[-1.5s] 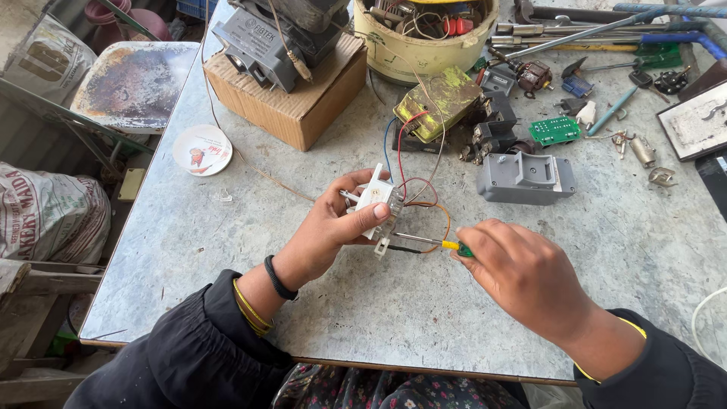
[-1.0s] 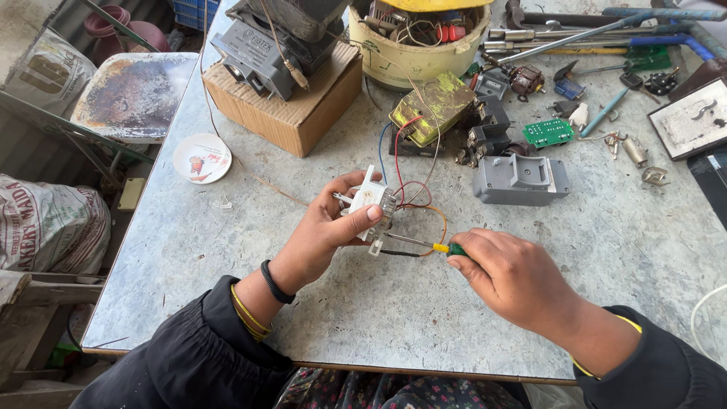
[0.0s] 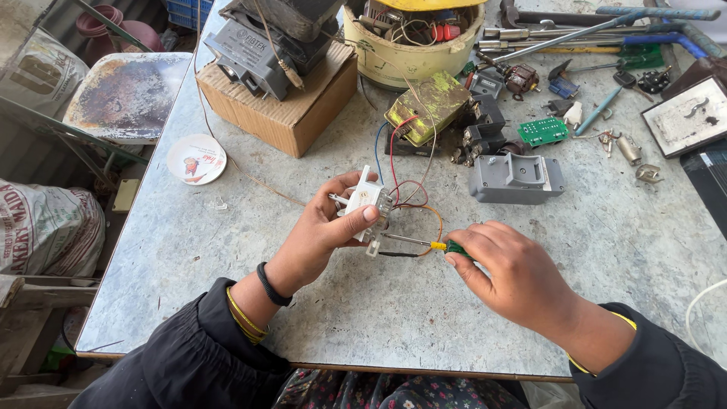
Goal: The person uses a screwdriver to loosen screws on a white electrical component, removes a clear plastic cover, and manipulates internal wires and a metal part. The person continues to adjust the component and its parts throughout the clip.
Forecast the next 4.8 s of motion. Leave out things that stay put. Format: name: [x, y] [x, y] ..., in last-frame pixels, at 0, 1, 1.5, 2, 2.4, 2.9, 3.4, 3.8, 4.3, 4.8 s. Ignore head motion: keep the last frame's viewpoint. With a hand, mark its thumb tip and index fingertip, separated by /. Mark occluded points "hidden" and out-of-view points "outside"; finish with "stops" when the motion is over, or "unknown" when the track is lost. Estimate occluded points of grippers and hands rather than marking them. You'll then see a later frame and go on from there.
white timer switch with clear cover and wires: [368, 208] [364, 207] [365, 202] [378, 199] [410, 224] [411, 229] [413, 232] stops
green-handled screwdriver with yellow collar: [444, 247] [436, 244] [440, 246] [466, 236] [472, 252] [462, 258] [464, 246] stops
left hand: [371, 211]/[369, 178] [372, 213]/[362, 178] [367, 205]/[362, 173] [378, 221]/[369, 168] [413, 259]/[400, 190] [416, 270]/[405, 195] [419, 276]/[412, 195] [418, 276]/[410, 196] [416, 279]/[409, 201] [413, 279]/[406, 203]
right hand: [450, 260]/[453, 238] [460, 261]/[443, 239] [451, 262]/[440, 229] [452, 248]/[464, 224] [443, 261]/[442, 256] [436, 268]/[441, 259] [441, 258]/[441, 249] [443, 258]/[447, 250] [446, 258]/[451, 251] [445, 260]/[449, 257]

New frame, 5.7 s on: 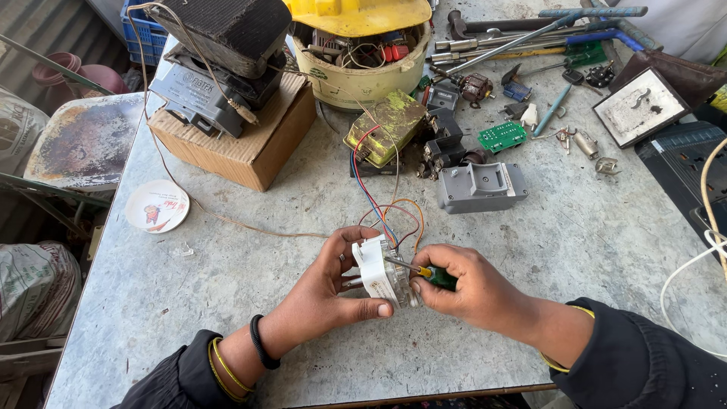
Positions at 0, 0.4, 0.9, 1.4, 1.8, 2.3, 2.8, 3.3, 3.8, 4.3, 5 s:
white timer switch with clear cover and wires: [379, 269] [381, 270] [341, 238] [317, 220] [319, 227] [328, 236] [324, 234] [323, 234] [323, 234] [331, 240] [332, 233]
green-handled screwdriver with yellow collar: [432, 274] [435, 277] [419, 272] [409, 268] [406, 274] [406, 277] [411, 269] [410, 274] [411, 274] [408, 274] [402, 264]
left hand: [387, 312]/[375, 236] [387, 308]/[375, 235] [345, 255]/[342, 208] [288, 208]/[328, 210] [298, 215]/[336, 208] [322, 230]/[347, 224] [321, 232]/[341, 216] [318, 231]/[339, 215] [321, 233]/[341, 216] [340, 246]/[348, 229] [344, 244]/[340, 215]
right hand: [416, 288]/[418, 280] [417, 287]/[421, 278] [419, 292]/[413, 265] [413, 286]/[399, 259] [411, 292]/[396, 266] [411, 296]/[395, 270] [416, 285]/[402, 267] [418, 287]/[405, 270] [424, 286]/[408, 272] [414, 284]/[400, 265] [411, 280]/[403, 256]

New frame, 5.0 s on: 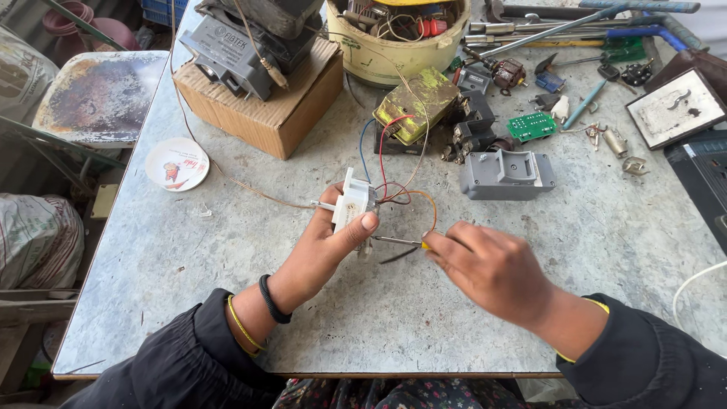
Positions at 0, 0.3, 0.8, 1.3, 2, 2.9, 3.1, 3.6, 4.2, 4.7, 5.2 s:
white timer switch with clear cover and wires: [356, 208] [356, 209] [359, 208] [364, 208] [383, 214] [395, 230] [393, 229] [391, 228] [383, 227] [385, 233] [381, 228]
green-handled screwdriver with yellow collar: [425, 245] [422, 244] [410, 243] [424, 244] [464, 244] [459, 255] [462, 256] [462, 255] [461, 264] [461, 259] [457, 266]
left hand: [370, 219]/[364, 190] [375, 223]/[364, 197] [377, 224]/[365, 194] [376, 220]/[368, 191] [389, 242]/[378, 194] [408, 271]/[388, 204] [406, 270]/[387, 203] [405, 267]/[386, 204] [388, 244]/[373, 200] [395, 258]/[380, 209] [396, 259]/[378, 201]
right hand: [432, 263]/[428, 237] [437, 260]/[420, 233] [439, 267]/[415, 233] [436, 261]/[424, 229] [438, 246]/[439, 233] [428, 261]/[429, 250] [428, 263]/[430, 248] [434, 263]/[439, 252] [424, 288]/[429, 250] [436, 264]/[431, 245] [430, 273]/[433, 260]

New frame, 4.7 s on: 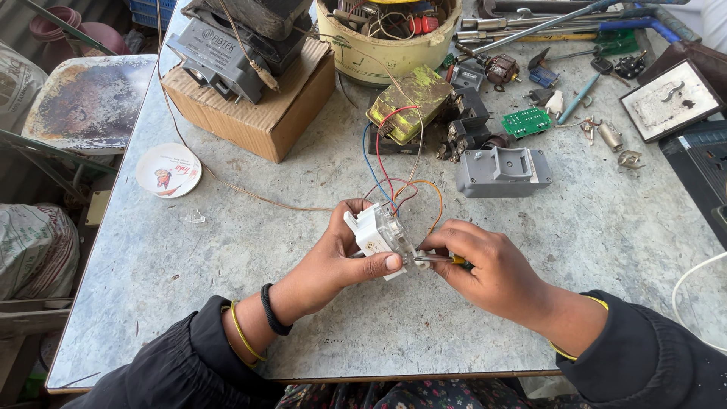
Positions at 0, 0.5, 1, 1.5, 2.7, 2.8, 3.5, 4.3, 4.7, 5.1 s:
white timer switch with clear cover and wires: [382, 236] [377, 231] [375, 228] [374, 228] [382, 245] [380, 246] [390, 246] [328, 206] [335, 209] [340, 215]
green-handled screwdriver with yellow collar: [458, 260] [454, 268] [460, 268] [460, 266] [463, 283] [457, 274] [456, 278] [494, 237] [491, 218] [461, 227]
left hand: [392, 261]/[376, 212] [393, 263]/[374, 204] [390, 261]/[368, 202] [387, 261]/[370, 200] [384, 285]/[378, 210] [384, 287]/[377, 210] [392, 288]/[380, 209] [300, 193]/[337, 189] [317, 198]/[335, 179] [325, 205]/[343, 181]
right hand: [433, 266]/[428, 247] [428, 275]/[430, 262] [425, 283]/[426, 260] [433, 270]/[429, 251] [432, 283]/[436, 263] [427, 290]/[431, 258] [431, 289]/[433, 262] [456, 230]/[451, 213] [474, 217]/[472, 206] [460, 234]/[448, 210]

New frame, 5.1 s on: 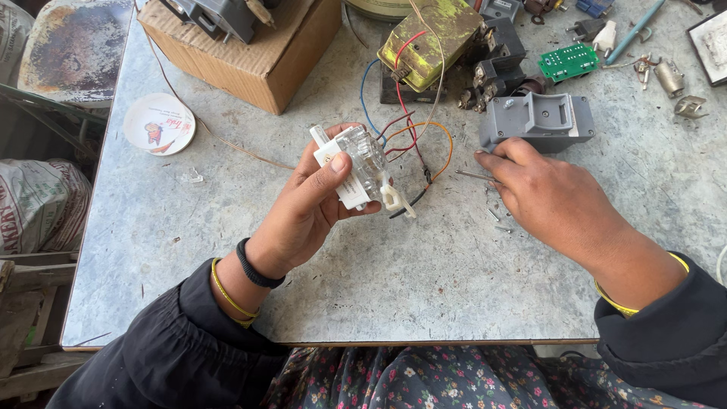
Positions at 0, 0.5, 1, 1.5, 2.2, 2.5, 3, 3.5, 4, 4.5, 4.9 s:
green-handled screwdriver with yellow collar: [495, 180] [511, 181] [548, 173] [568, 193] stops
left hand: [335, 156]/[357, 128] [339, 156]/[357, 125] [339, 159]/[357, 125] [346, 158]/[359, 125] [347, 158]/[364, 125] [346, 157]/[363, 125] [345, 159]/[358, 125] [343, 157]/[355, 123] [343, 158]/[357, 127] [344, 158]/[357, 126] [369, 193]/[365, 140]
right hand: [492, 188]/[480, 160] [497, 190]/[491, 165] [539, 185]/[546, 167] [495, 203]/[502, 197] outside outside [564, 149]/[553, 149] [484, 222]/[469, 200] [497, 232]/[483, 215] [520, 203]/[507, 192] [451, 218]/[453, 196]

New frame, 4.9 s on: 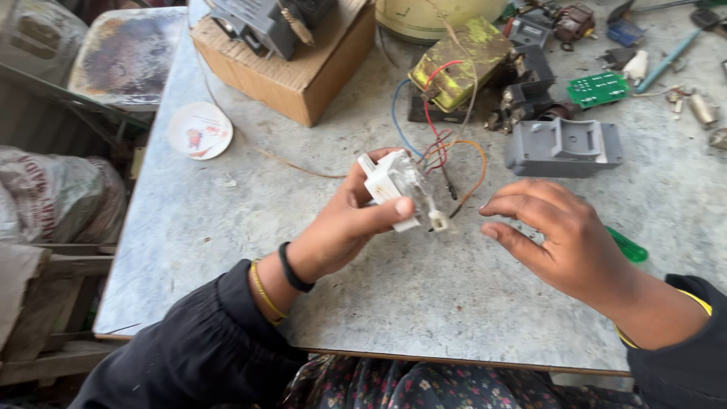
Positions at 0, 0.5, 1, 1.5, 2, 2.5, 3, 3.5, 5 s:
white timer switch with clear cover and wires: [399, 190] [430, 217] [435, 220] [442, 227] [450, 235] [428, 210] [439, 224] [446, 232] [451, 240]
left hand: [406, 205]/[403, 154] [433, 261]/[433, 171] [438, 266]/[436, 180] [446, 256]/[431, 188] [450, 272]/[450, 198] [435, 247]/[431, 167] [452, 267]/[449, 192] [455, 266]/[460, 199] [448, 285]/[451, 199]
right hand: [486, 234]/[489, 213] [485, 264]/[487, 245] [494, 267]/[495, 240] [481, 288]/[494, 261] [475, 291]/[499, 254] [487, 274]/[500, 241] [476, 275]/[492, 243] [489, 270]/[500, 242] [461, 296]/[459, 220]

